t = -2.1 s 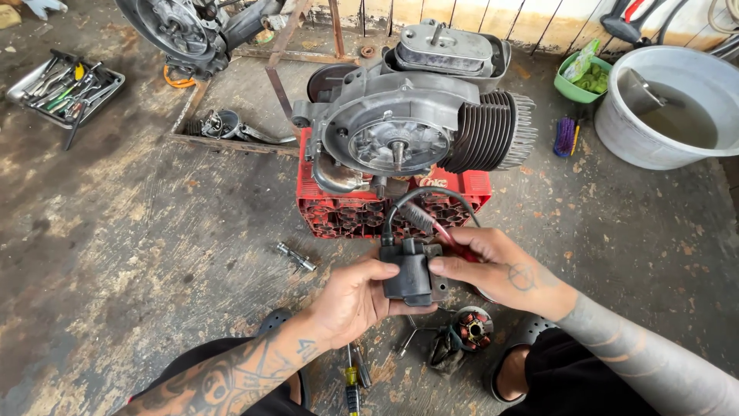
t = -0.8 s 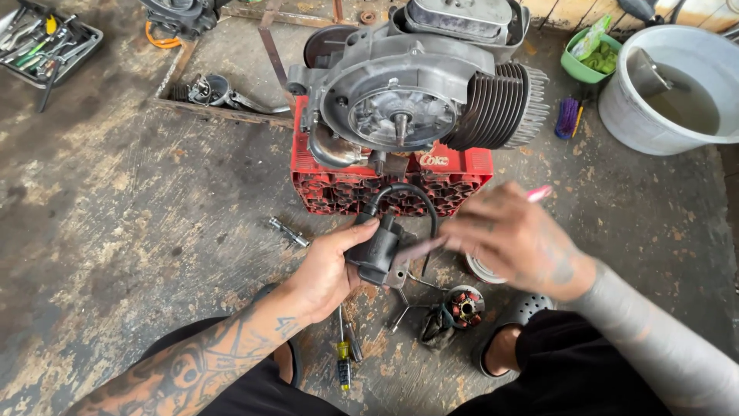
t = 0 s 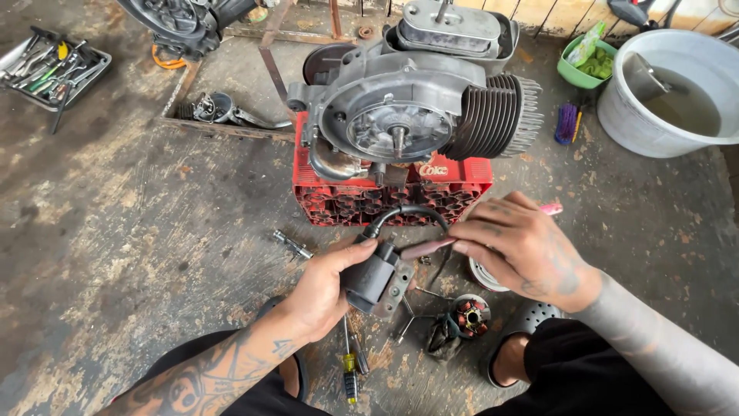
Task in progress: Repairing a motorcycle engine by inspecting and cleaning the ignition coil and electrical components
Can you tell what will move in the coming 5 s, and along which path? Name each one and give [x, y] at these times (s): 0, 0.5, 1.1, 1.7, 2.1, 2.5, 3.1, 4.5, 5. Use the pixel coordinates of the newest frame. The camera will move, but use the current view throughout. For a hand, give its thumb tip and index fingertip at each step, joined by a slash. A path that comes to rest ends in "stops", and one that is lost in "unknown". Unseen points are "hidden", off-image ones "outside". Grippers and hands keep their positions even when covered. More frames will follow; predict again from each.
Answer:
black ignition coil with cable and metal bracket: [373, 278] [377, 270] [387, 278] [391, 279] [391, 274] [394, 273] [388, 269] [397, 270] [403, 288]
red and pink toothbrush: [476, 232] [461, 257] [462, 237] [467, 235] [468, 230] [471, 224] [468, 222] [459, 238] [453, 257]
left hand: [372, 243]/[394, 240] [369, 241]/[392, 247] [387, 269]/[404, 247] [395, 274]/[408, 250] [397, 286]/[405, 250] [405, 297]/[413, 245] [392, 287]/[400, 257] [395, 278]/[408, 248] [376, 248]/[414, 261]
right hand: [460, 244]/[446, 229] [445, 277]/[435, 262] [453, 247]/[446, 232] [461, 245]/[452, 230] [460, 241]/[454, 228] [461, 236]/[451, 221] [458, 240]/[449, 225] [467, 242]/[446, 230] [458, 263]/[448, 247]

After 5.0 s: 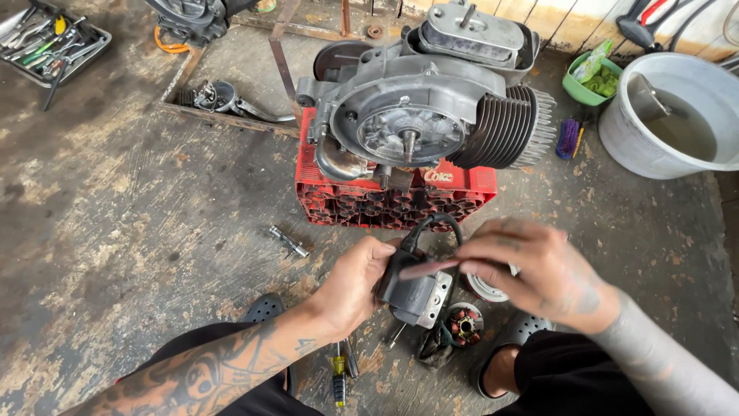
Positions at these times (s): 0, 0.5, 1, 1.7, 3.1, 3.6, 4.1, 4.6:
black ignition coil with cable and metal bracket: [412, 289] [407, 280] [410, 288] [410, 290] [398, 275] [402, 284] [410, 285] [395, 281]
red and pink toothbrush: [468, 261] [486, 253] [463, 269] [474, 259] [477, 266] [486, 244] [488, 244] [470, 267]
left hand: [388, 246]/[425, 262] [385, 240]/[422, 255] [389, 239]/[437, 253] [392, 243]/[424, 263] [396, 248]/[408, 242] [393, 263]/[411, 255] [409, 285]/[421, 255] [405, 283]/[404, 256]
right hand: [472, 267]/[463, 251] [486, 267]/[479, 258] [460, 282]/[454, 269] [462, 277]/[457, 268] [479, 276]/[466, 270] [490, 247]/[484, 238] [484, 257]/[477, 243] [472, 268]/[452, 259]

